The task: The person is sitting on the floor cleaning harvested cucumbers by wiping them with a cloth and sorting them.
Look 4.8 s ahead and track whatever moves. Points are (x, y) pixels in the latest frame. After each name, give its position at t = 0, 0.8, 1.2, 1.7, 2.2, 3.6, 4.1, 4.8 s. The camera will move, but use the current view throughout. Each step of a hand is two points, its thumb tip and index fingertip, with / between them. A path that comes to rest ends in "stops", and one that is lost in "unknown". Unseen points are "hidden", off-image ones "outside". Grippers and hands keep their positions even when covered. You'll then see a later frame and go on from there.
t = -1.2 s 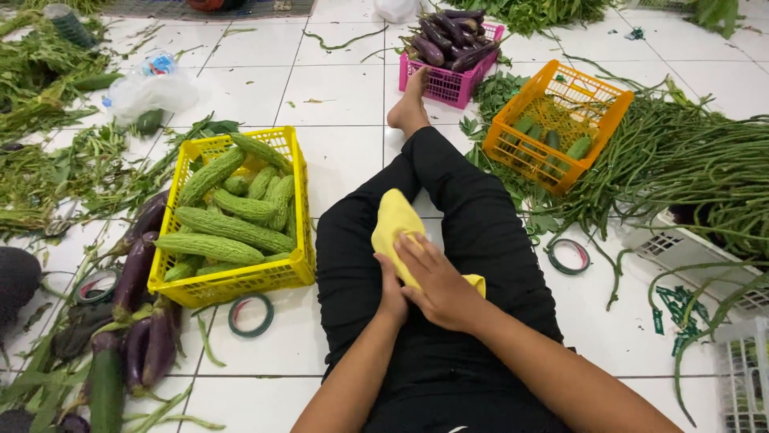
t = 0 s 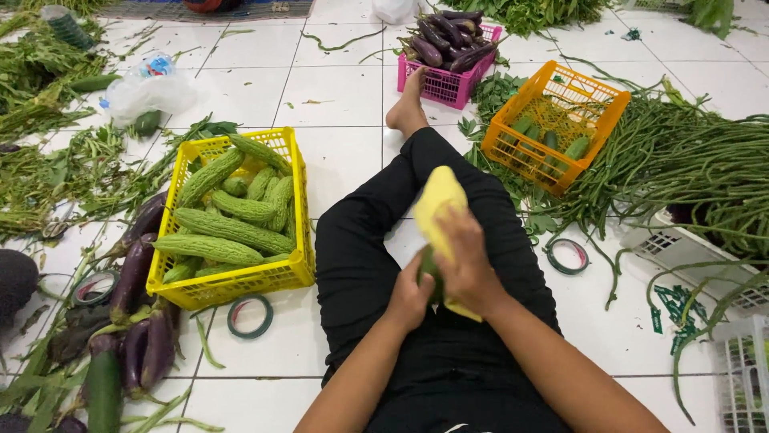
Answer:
green cucumber: (430, 271) (443, 270) (450, 269) (446, 271) (442, 272) (408, 235) (399, 245) (457, 272)
yellow cloth: (442, 219) (403, 232) (469, 249) (409, 227) (461, 246) (453, 279) (449, 285) (465, 236)
left hand: (428, 272)/(434, 248) (380, 254)/(409, 244) (438, 279)/(448, 251) (374, 251)/(423, 260) (426, 272)/(448, 252) (423, 256)/(408, 231) (395, 245)/(399, 233) (459, 292)/(455, 264)
right hand: (437, 251)/(435, 218) (409, 289)/(394, 259) (471, 236)/(474, 201) (415, 282)/(404, 246) (453, 248)/(463, 207) (431, 266)/(439, 238) (433, 259)/(444, 265) (491, 234)/(480, 245)

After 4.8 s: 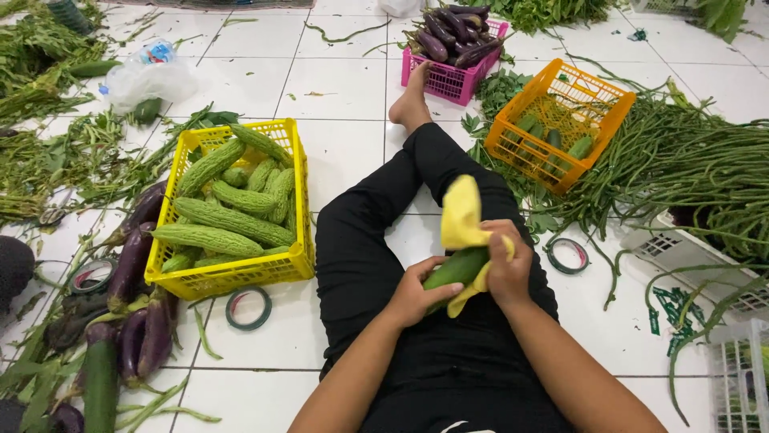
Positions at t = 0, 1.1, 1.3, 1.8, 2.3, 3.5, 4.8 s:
green cucumber: (457, 269) (417, 267) (437, 263) (414, 270) (439, 270) (438, 275) (449, 276)
yellow cloth: (466, 233) (423, 224) (450, 229) (420, 224) (459, 240) (460, 229) (468, 261)
left hand: (459, 290)/(455, 262) (406, 252)/(419, 243) (446, 278)/(435, 248) (391, 250)/(414, 233) (434, 267)/(442, 249) (423, 268)/(448, 250) (437, 270)/(446, 271)
right hand: (493, 232)/(480, 242) (424, 266)/(424, 221) (455, 240)/(466, 200) (419, 275)/(417, 227) (458, 246)/(471, 204) (458, 243)/(462, 208) (470, 234)/(468, 234)

